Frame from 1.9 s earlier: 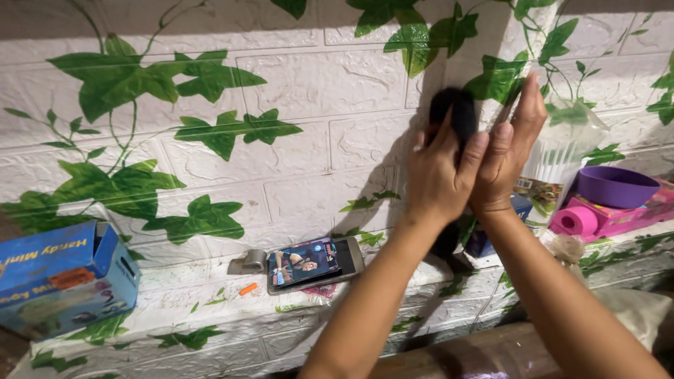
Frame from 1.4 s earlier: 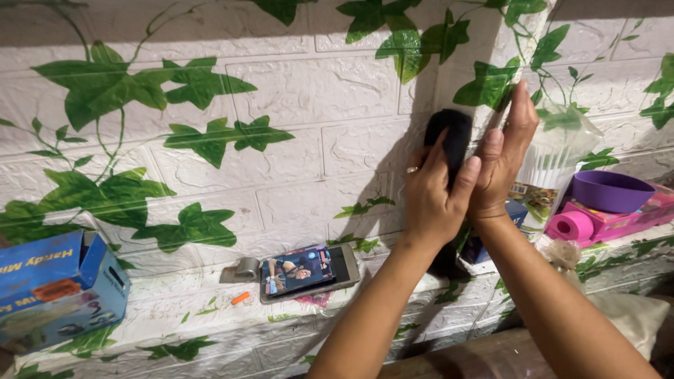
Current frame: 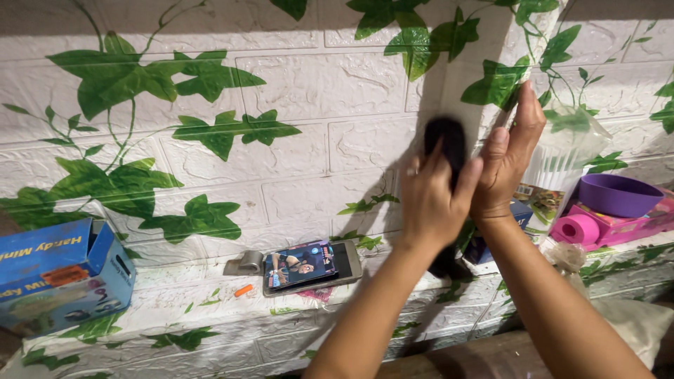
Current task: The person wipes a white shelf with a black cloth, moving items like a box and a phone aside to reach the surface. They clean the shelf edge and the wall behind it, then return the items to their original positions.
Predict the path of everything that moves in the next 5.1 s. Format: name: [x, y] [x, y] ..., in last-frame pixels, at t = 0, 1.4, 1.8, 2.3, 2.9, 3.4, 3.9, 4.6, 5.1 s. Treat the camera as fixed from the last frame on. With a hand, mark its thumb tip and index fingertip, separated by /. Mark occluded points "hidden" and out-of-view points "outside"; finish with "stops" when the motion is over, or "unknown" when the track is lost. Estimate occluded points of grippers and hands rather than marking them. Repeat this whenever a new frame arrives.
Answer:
black cloth: [445, 145] [457, 160] [432, 187] [438, 176] [435, 204] [431, 193] [430, 186] [437, 198] [433, 188]
left hand: [478, 164]/[453, 139] [482, 194]/[463, 171] [457, 199]/[443, 178] [459, 198]/[440, 174] [458, 224]/[447, 202] [463, 217]/[442, 198] [455, 203]/[436, 190] [467, 221]/[449, 210] [453, 207]/[442, 190]
right hand: [501, 128]/[528, 85] [512, 139]/[531, 95] [508, 135]/[529, 94] [506, 136]/[527, 95] [513, 139]/[528, 95] [509, 139]/[527, 95] stops

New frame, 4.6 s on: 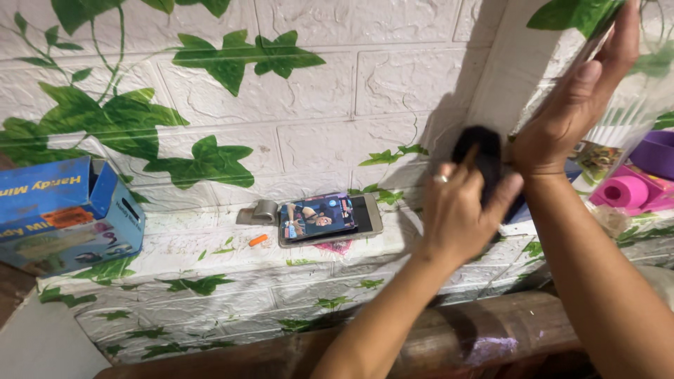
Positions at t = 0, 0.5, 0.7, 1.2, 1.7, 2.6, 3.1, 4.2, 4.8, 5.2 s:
black cloth: [480, 153] [477, 140] [466, 170] [454, 160] [466, 168] [471, 141] [474, 179] [460, 179] [469, 191] [460, 190]
left hand: [518, 179]/[491, 167] [501, 163]/[486, 143] [483, 188]/[468, 191] [463, 190]/[456, 161] [462, 206]/[466, 184] [459, 173]/[470, 133] [465, 218]/[473, 186] [459, 211]/[454, 201] [460, 223]/[459, 216] [458, 219]/[455, 212]
right hand: [593, 69]/[628, 13] [591, 73]/[622, 13] [586, 57]/[629, 10] [496, 239]/[495, 219] [455, 250]/[469, 224] stops

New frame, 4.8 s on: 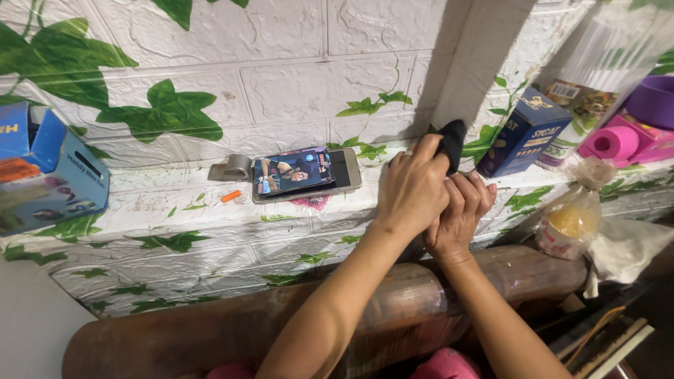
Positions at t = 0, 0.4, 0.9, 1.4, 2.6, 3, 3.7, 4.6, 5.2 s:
black cloth: [451, 143] [443, 143] [444, 142] [441, 141] [446, 154] [441, 150] [441, 169] [431, 206] [428, 214]
left hand: [440, 177]/[440, 170] [439, 174]/[436, 167] [443, 174]/[439, 165] [444, 169]/[436, 158] [440, 181]/[438, 172] [441, 170]/[435, 163] [450, 193]/[444, 188] [446, 166]/[433, 168] [445, 170]/[429, 171]
right hand: [430, 209]/[447, 179] [431, 207]/[447, 179] [430, 206]/[449, 179] [433, 207]/[450, 179] [434, 216]/[448, 186] [436, 217]/[448, 188] [435, 219]/[455, 191] [453, 229]/[457, 189] [469, 238]/[469, 200]

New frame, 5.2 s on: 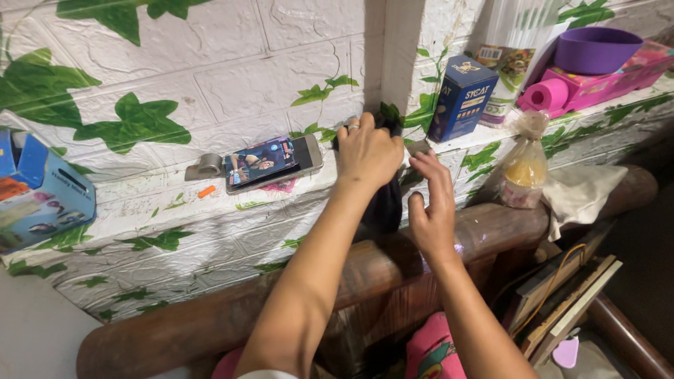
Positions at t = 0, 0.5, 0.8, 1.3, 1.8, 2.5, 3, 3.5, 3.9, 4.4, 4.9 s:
black cloth: [386, 179] [380, 162] [381, 171] [384, 162] [377, 209] [373, 218] [367, 198] [377, 208] [367, 223] [387, 120] [375, 151]
phone with picture cards on top: [271, 162] [271, 162] [271, 162] [271, 162] [271, 162] [271, 162] [271, 162] [271, 162] [271, 162] [271, 162] [257, 152]
left hand: [394, 136]/[383, 140] [391, 135]/[381, 135] [392, 135]/[384, 134] [381, 146]/[384, 138] [371, 185]/[376, 177] [348, 187]/[351, 186] [344, 174]/[343, 169] [353, 207]/[341, 177] [338, 215]/[361, 209] [264, 175]/[275, 154] [325, 179]/[322, 142]
right hand: [420, 194]/[414, 158] [419, 196]/[409, 164] [417, 197]/[406, 166] [421, 194]/[414, 163] [412, 188]/[408, 182] [383, 196]/[395, 168] [385, 189]/[382, 178] [394, 209]/[387, 197] [396, 214]/[376, 195] [397, 150]/[397, 113] [358, 169]/[350, 136]

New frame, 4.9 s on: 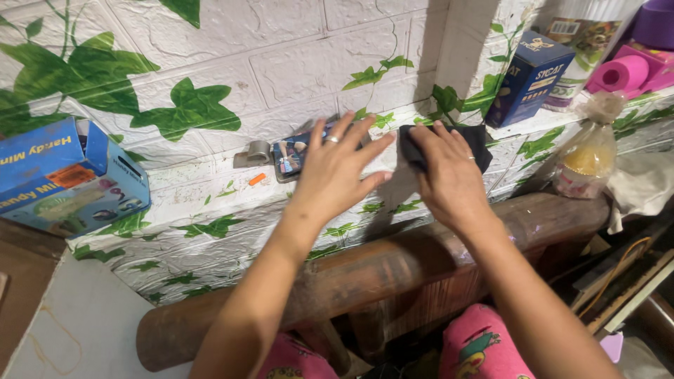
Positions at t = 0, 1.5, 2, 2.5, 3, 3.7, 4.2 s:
black cloth: [442, 147] [396, 149] [374, 156] [422, 138] [425, 152] [427, 148] [478, 179]
phone with picture cards on top: [311, 147] [243, 163] [242, 161] [245, 164] [244, 162] [242, 166] [242, 168]
left hand: [388, 178]/[386, 139] [321, 156]/[327, 142] [321, 153]/[326, 140] [321, 153]/[327, 141] [322, 154]/[326, 142] [321, 155]/[324, 144] [323, 152]/[325, 138]
right hand: [421, 167]/[415, 132] [388, 166]/[371, 146] [373, 188]/[345, 165] [431, 147]/[419, 127] [436, 152]/[415, 140] [436, 147]/[414, 134] [461, 157]/[449, 147]

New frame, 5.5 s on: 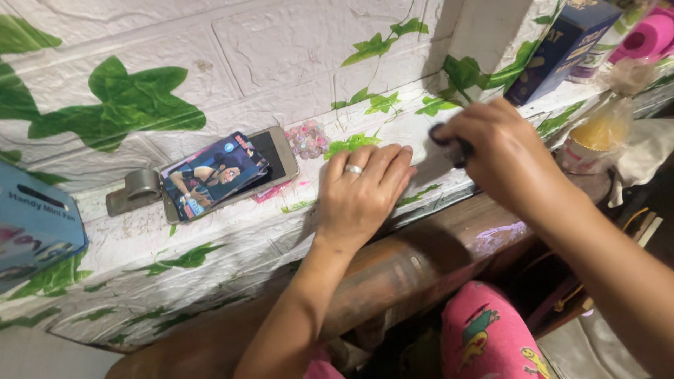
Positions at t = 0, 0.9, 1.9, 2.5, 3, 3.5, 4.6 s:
black cloth: [451, 144] [445, 137] [503, 114] [428, 96] [418, 99] [407, 105] [449, 104]
left hand: [409, 170]/[405, 152] [399, 173]/[410, 156] [397, 176]/[407, 157] [386, 179]/[396, 188] [383, 184]/[394, 188] stops
right hand: [465, 147]/[437, 128] [471, 156]/[441, 127] [437, 94]/[435, 89] [421, 109]/[414, 93] [412, 106]/[400, 91] [397, 108]/[387, 98] [411, 106]/[397, 96]

